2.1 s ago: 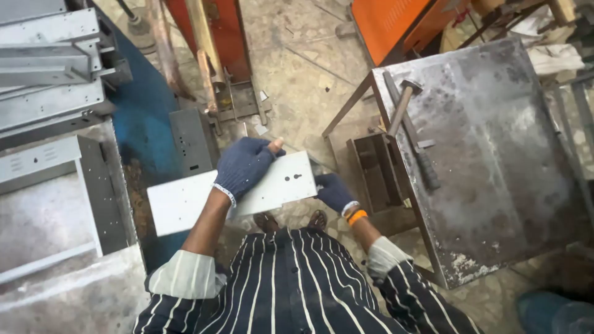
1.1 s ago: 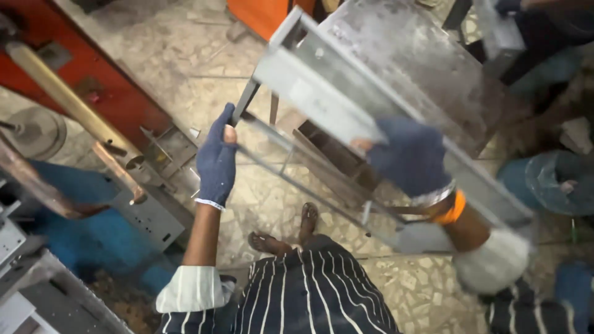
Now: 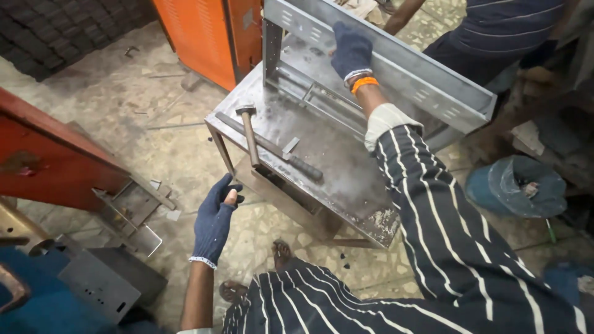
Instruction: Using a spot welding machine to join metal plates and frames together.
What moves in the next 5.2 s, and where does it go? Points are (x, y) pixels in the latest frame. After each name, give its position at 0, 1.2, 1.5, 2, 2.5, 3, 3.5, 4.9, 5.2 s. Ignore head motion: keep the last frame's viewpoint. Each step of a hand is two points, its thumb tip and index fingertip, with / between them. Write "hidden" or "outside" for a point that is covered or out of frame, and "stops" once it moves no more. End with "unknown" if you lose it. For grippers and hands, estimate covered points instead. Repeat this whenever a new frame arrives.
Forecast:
grey sheet metal frame: (362, 79) (344, 78) stops
grey sheet metal frame: outside outside outside outside outside outside outside (28, 333) (28, 327)
small flat metal strip: (291, 145) (291, 145) (291, 145) (291, 145) (291, 145) (291, 145) (291, 145) (291, 133) (268, 154)
left hand: (233, 193)/(230, 176) outside outside outside (137, 290)/(130, 289) (156, 281)/(153, 264) (178, 290)/(178, 276) (124, 272)/(121, 268) (119, 276)/(116, 272)
right hand: (334, 52)/(336, 29) (112, 284)/(115, 279) (102, 304)/(105, 297) (114, 291)/(116, 285) (136, 273)/(136, 255) (160, 234)/(147, 239) (152, 271)/(142, 271) (291, 131)/(295, 121) (284, 137)/(287, 128)

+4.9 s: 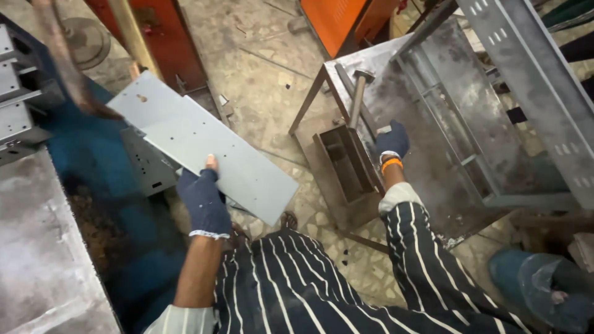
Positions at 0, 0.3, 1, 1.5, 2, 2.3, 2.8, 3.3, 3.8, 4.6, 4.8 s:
grey sheet metal frame: (202, 150) (203, 149) (205, 163) (154, 186) (140, 185) (126, 188) (119, 181) (124, 175) (148, 173) (160, 169) (158, 170)
small flat metal strip: (383, 130) (360, 134) (276, 150) (166, 171) (128, 178) (77, 144) (85, 125) (83, 114) (83, 116) (86, 112) (85, 111)
left hand: (211, 158)/(207, 154) (206, 159)/(202, 155) (214, 164)/(199, 151) (174, 170)/(188, 169) (129, 176)/(144, 164) (87, 150)/(81, 139) (94, 119)/(95, 101) (109, 114)/(104, 97) stops
right hand: (381, 128)/(390, 122) (368, 131)/(375, 125) (343, 88)/(353, 75) (186, 172)/(185, 160) (156, 188)/(137, 110) (167, 178)/(132, 110) (164, 179)/(129, 114) (143, 177)/(127, 108) (130, 158)/(131, 92) (126, 153)/(133, 92) (123, 153)/(132, 91)

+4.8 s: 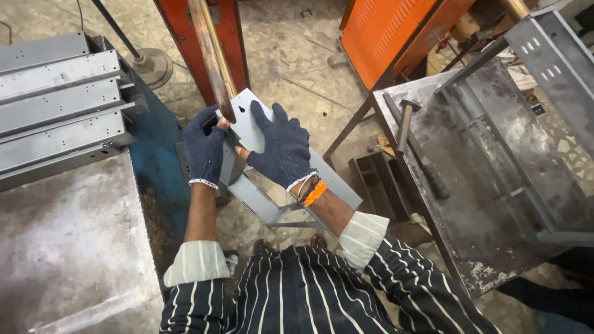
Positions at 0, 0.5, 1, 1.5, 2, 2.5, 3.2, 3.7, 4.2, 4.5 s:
grey sheet metal frame: (283, 165) (282, 164) (281, 162) (283, 162) (287, 164) (292, 175) (295, 174) (296, 173) (294, 177) (292, 177)
small flat metal strip: (210, 119) (208, 117) (210, 116) (211, 119) (213, 127) (216, 135) (220, 133) (219, 135) (223, 137) (223, 137)
left hand: (226, 119)/(222, 110) (226, 120)/(212, 101) (226, 122)/(219, 99) (223, 119)/(222, 107) (223, 126)/(220, 114) (225, 131)/(221, 122) (228, 130)/(224, 121) (227, 132)/(229, 121) (235, 147)/(226, 127) (257, 161)/(225, 124)
right hand: (240, 153)/(255, 104) (244, 154)/(255, 101) (244, 155)/(251, 101) (244, 154)/(251, 100) (249, 161)/(252, 107) (253, 167)/(252, 115) (257, 170)/(257, 116) stops

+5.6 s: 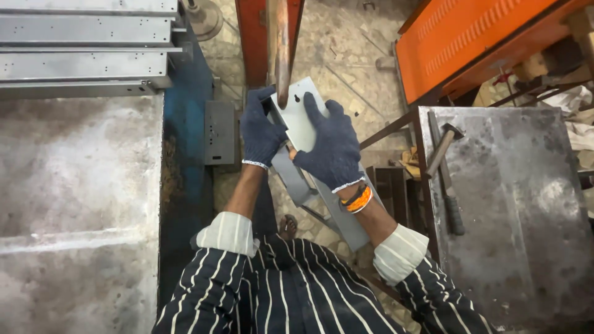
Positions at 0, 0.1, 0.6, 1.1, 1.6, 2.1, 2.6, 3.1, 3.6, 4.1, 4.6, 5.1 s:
grey sheet metal frame: (320, 167) (321, 169) (317, 168) (318, 165) (315, 155) (313, 154) (344, 139) (349, 137) (346, 152) (346, 156) (342, 151) (322, 168)
left hand: (297, 118)/(272, 94) (297, 119)/(272, 95) (294, 121)/(271, 97) (287, 120)/(268, 98) (290, 111)/(266, 84) (286, 115)/(264, 88) (306, 127)/(273, 95) (306, 131)/(273, 105) (309, 140)/(275, 111) (309, 142)/(278, 111) (304, 136)/(277, 104) (301, 134)/(279, 96)
right hand: (292, 156)/(309, 96) (292, 154)/(310, 98) (294, 154)/(308, 96) (292, 149)/(308, 94) (288, 143)/(304, 85) (288, 141)/(302, 81) (318, 141)/(309, 87) (325, 144)/(305, 94) (319, 153)/(310, 100) (317, 158)/(312, 102) (316, 154)/(308, 101) (305, 160)/(309, 101)

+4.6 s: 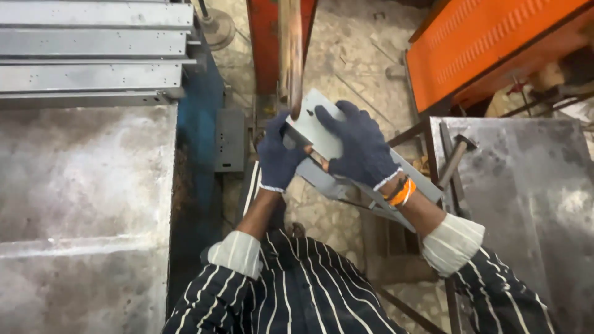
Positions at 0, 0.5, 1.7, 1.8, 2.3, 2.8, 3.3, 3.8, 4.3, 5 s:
grey sheet metal frame: (353, 162) (332, 179) (390, 242) (381, 222) (360, 204) (371, 206) stops
small flat metal strip: hidden hidden (334, 155) (342, 152) (374, 146) (368, 143) (370, 148) (369, 148) (366, 150) (365, 151)
hammer: (453, 162) (453, 162) (453, 162) (453, 162) (461, 156) (488, 156) (506, 201) (496, 212) (483, 210) (543, 206)
left hand: (314, 147)/(287, 115) (312, 145)/(289, 108) (320, 165)/(327, 171) (332, 162)/(337, 170) (368, 156)/(364, 166) (363, 155)/(357, 163) (365, 158)/(359, 165) (363, 159)/(357, 166) stops
right hand: (326, 166)/(319, 113) (315, 171)/(320, 113) (384, 254)/(429, 199) (413, 254)/(454, 190) (445, 171)/(466, 171) (492, 174)/(482, 173) (509, 210)/(514, 190) (503, 224)/(503, 204) (488, 221)/(489, 205) (497, 207)/(504, 185)

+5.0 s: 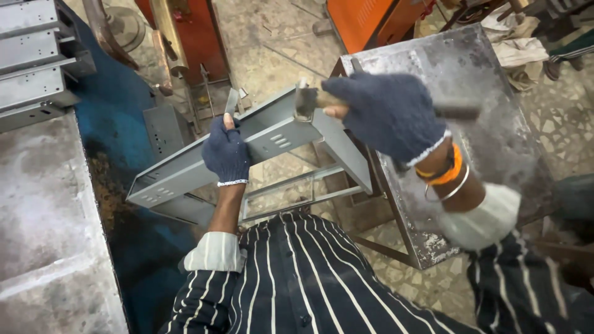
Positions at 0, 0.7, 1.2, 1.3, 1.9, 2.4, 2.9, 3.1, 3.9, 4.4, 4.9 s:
grey sheet metal frame: (255, 160) (247, 167) (261, 166) (263, 166) (248, 166) (228, 164) (186, 176) (166, 181) (169, 196) (153, 226) (109, 175)
small flat metal strip: (231, 102) (245, 111) (242, 116) (241, 116) (255, 109) (193, 139) (234, 129) (234, 134) (107, 152) (129, 145) (77, 96)
hammer: (371, 102) (381, 79) (379, 86) (372, 88) (371, 102) stops
left hand: (227, 115)/(232, 125) (241, 124)/(244, 132) (238, 128)/(242, 135) (237, 128)/(241, 135) (250, 122)/(251, 129) (193, 153)/(193, 153) (228, 145)/(224, 145) (224, 150)/(221, 150) (90, 159)/(108, 175) (116, 157)/(141, 172) (62, 108)/(96, 127)
right hand: (323, 114)/(327, 91) (341, 96)/(345, 89) (381, 93)/(377, 77) (379, 99)/(377, 86) (272, 148)/(267, 140) (286, 155)/(289, 145) (235, 167)/(230, 152) (230, 171)/(224, 157) (243, 176)/(247, 166) (212, 166)/(208, 151) (146, 153)/(155, 85)

